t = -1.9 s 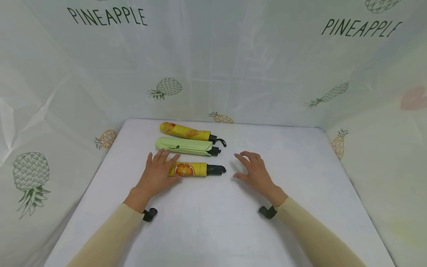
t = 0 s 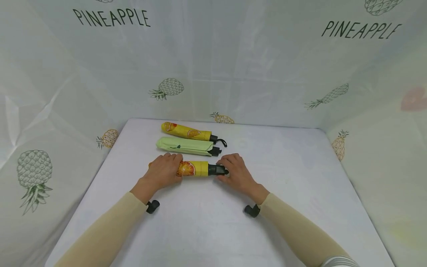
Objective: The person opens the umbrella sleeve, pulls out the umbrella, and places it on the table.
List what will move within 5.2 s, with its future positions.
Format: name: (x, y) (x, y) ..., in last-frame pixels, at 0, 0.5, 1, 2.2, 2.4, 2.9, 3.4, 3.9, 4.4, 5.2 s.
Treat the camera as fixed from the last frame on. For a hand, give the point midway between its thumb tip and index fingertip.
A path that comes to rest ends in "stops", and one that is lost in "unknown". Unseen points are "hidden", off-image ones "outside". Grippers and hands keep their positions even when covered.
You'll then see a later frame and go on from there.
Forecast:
yellow umbrella sleeve with orange slice print: (185, 168) (186, 168) (186, 167) (184, 164) (186, 165) (187, 162) (188, 162) (187, 163) (182, 163) (180, 161)
black folded umbrella with yellow tip: (215, 170) (216, 170) (217, 168) (220, 163) (220, 164) (221, 163) (222, 164) (221, 164) (222, 164) (232, 162)
left hand: (178, 172) (180, 171) (180, 170) (179, 165) (183, 164) (184, 163) (184, 163) (185, 165) (181, 165) (177, 166)
right hand: (218, 173) (217, 174) (218, 172) (233, 167) (233, 167) (236, 167) (237, 167) (238, 168) (246, 168) (259, 167)

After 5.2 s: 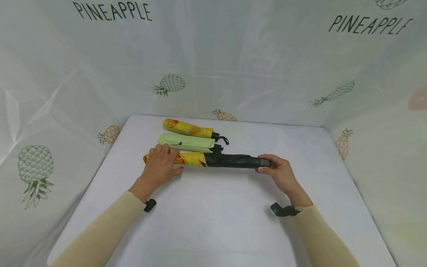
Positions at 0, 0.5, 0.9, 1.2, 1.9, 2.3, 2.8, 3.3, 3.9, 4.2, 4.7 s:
yellow umbrella sleeve with orange slice print: (181, 159) (176, 163) (183, 164) (184, 164) (186, 165) stops
black folded umbrella with yellow tip: (234, 160) (247, 164) (250, 165) (249, 165) (250, 166) (249, 166) (249, 166) (249, 166) (249, 166) (240, 164) (240, 164)
left hand: (179, 163) (177, 166) (182, 166) (184, 166) (187, 167) (189, 167) (190, 166) (192, 166) (191, 165) (190, 162) (185, 149)
right hand: (261, 165) (275, 168) (276, 169) (277, 171) (275, 173) (275, 173) (275, 174) (274, 173) (276, 170) (276, 169) (274, 155)

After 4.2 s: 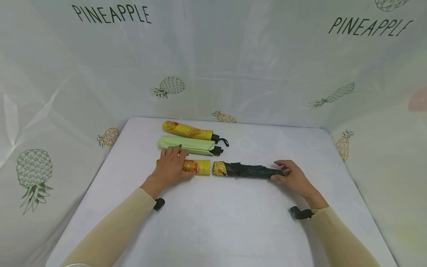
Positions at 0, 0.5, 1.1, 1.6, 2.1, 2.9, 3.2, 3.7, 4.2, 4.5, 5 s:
light green umbrella sleeve: (187, 145) (187, 145) (187, 145) (187, 145) (187, 145) (192, 144) (194, 145) (190, 141) (195, 147) (200, 152) (203, 152)
black folded umbrella with green tip: (217, 151) (217, 151) (217, 151) (217, 151) (217, 151) (216, 150) (216, 150) (215, 143) (223, 148) (228, 151) (234, 153)
left hand: (190, 165) (185, 152) (188, 144) (190, 144) (190, 146) (190, 147) (190, 148) (185, 144) (192, 150) (196, 154) (199, 154)
right hand: (276, 171) (274, 157) (248, 142) (227, 143) (219, 146) (216, 150) (217, 149) (221, 143) (226, 149) (228, 154) (231, 154)

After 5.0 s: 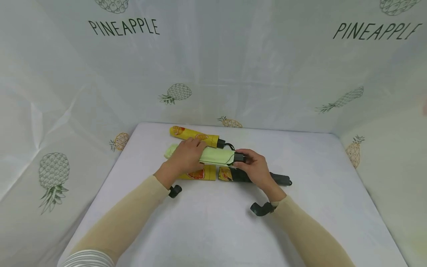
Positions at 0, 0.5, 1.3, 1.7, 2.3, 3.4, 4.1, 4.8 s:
light green umbrella sleeve: (206, 156) (207, 157) (202, 155) (196, 151) (191, 150) (187, 149) (194, 150) (196, 152)
black folded umbrella with green tip: (239, 157) (241, 158) (237, 159) (234, 154) (235, 152) (253, 150) (254, 155) (255, 156)
left hand: (205, 158) (204, 158) (197, 158) (190, 155) (186, 153) (182, 152) (190, 152) (192, 153)
right hand: (236, 159) (238, 159) (244, 159) (248, 157) (258, 156) (284, 156) (285, 160) (283, 164)

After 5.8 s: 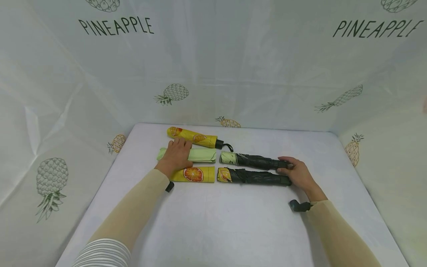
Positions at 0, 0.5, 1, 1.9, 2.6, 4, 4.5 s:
left hand: (191, 158) (191, 158) (189, 152) (185, 136) (192, 135) (193, 134) (194, 140)
right hand: (282, 165) (283, 163) (285, 156) (239, 139) (220, 141) (223, 140) (223, 138)

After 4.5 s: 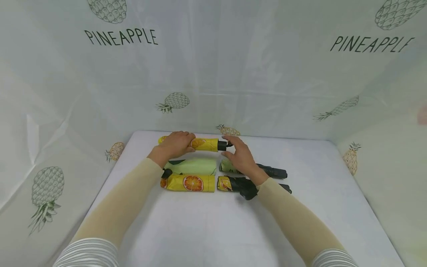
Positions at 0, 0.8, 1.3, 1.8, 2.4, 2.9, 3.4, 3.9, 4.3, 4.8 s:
yellow umbrella sleeve with citrus wedge print: (196, 144) (198, 150) (199, 153) (200, 157) (198, 157) stops
black folded umbrella with wrist loop: (222, 145) (227, 152) (229, 155) (230, 157) (231, 157) (233, 157) (236, 157) (237, 156) (240, 156) (241, 157)
left hand: (194, 147) (196, 152) (197, 155) (197, 158) (194, 159) (191, 158) (190, 157) (191, 156) (187, 155) (192, 156)
right hand: (224, 145) (225, 153) (227, 156) (229, 158) (236, 159) (241, 158) (249, 158) (253, 158) (259, 158) (261, 158)

